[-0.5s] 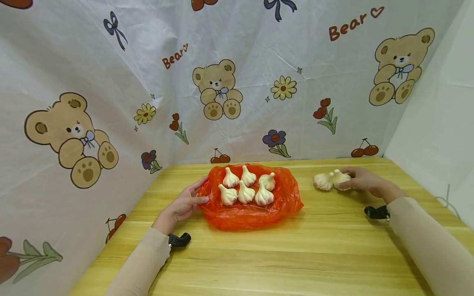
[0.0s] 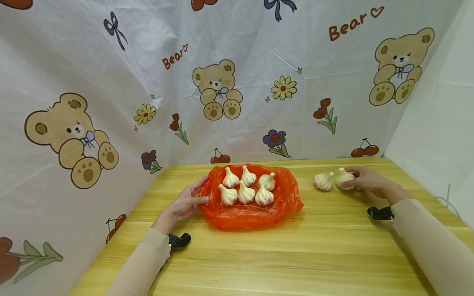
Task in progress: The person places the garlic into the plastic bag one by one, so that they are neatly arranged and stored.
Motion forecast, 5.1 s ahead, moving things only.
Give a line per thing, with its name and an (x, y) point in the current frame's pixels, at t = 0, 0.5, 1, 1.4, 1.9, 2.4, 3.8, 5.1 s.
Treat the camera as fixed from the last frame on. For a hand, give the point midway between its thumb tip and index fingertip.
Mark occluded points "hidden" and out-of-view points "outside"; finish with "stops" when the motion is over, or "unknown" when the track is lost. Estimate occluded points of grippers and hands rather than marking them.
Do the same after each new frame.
white garlic bulb: (345, 179) (347, 172) (344, 165) (334, 163) (316, 161) (292, 163) (244, 177) (237, 202)
right hand: (345, 177) (347, 171) (344, 165) (333, 163) (316, 163) (292, 167) (242, 180) (239, 204)

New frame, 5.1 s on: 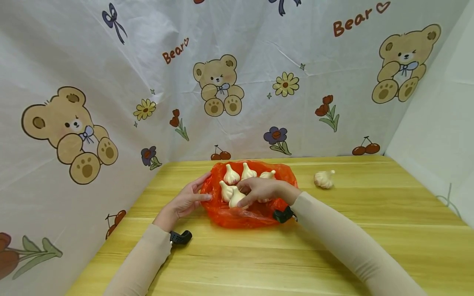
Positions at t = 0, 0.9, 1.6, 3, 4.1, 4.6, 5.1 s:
right hand: (240, 202) (243, 199) (249, 190) (291, 185) (323, 170) (323, 164) (322, 168)

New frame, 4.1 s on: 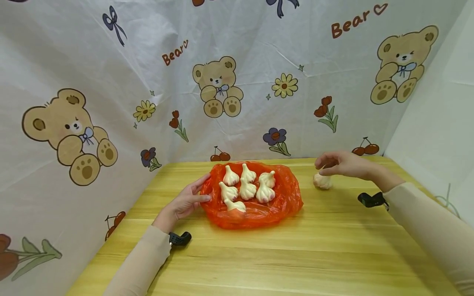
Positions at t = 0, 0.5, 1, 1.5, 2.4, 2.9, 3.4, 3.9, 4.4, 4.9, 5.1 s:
white garlic bulb: (323, 180) (323, 180) (323, 180) (323, 179) (322, 180) (323, 176) (322, 171) (313, 164) (300, 163) (287, 166) (281, 170)
right hand: (322, 171) (322, 165) (321, 169) (322, 174) (321, 180) (321, 177) (320, 169) (310, 165) (299, 167) (286, 170) (281, 175)

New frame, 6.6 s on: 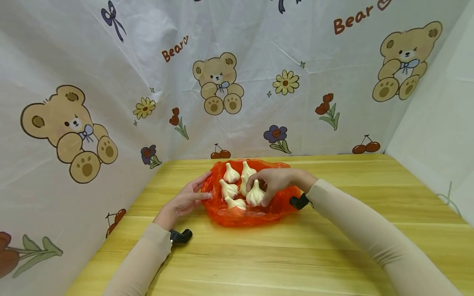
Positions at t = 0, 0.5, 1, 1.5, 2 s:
white garlic bulb: (256, 195) (256, 199) (256, 202) stops
right hand: (258, 200) (259, 204) (258, 201) (265, 197) (283, 192)

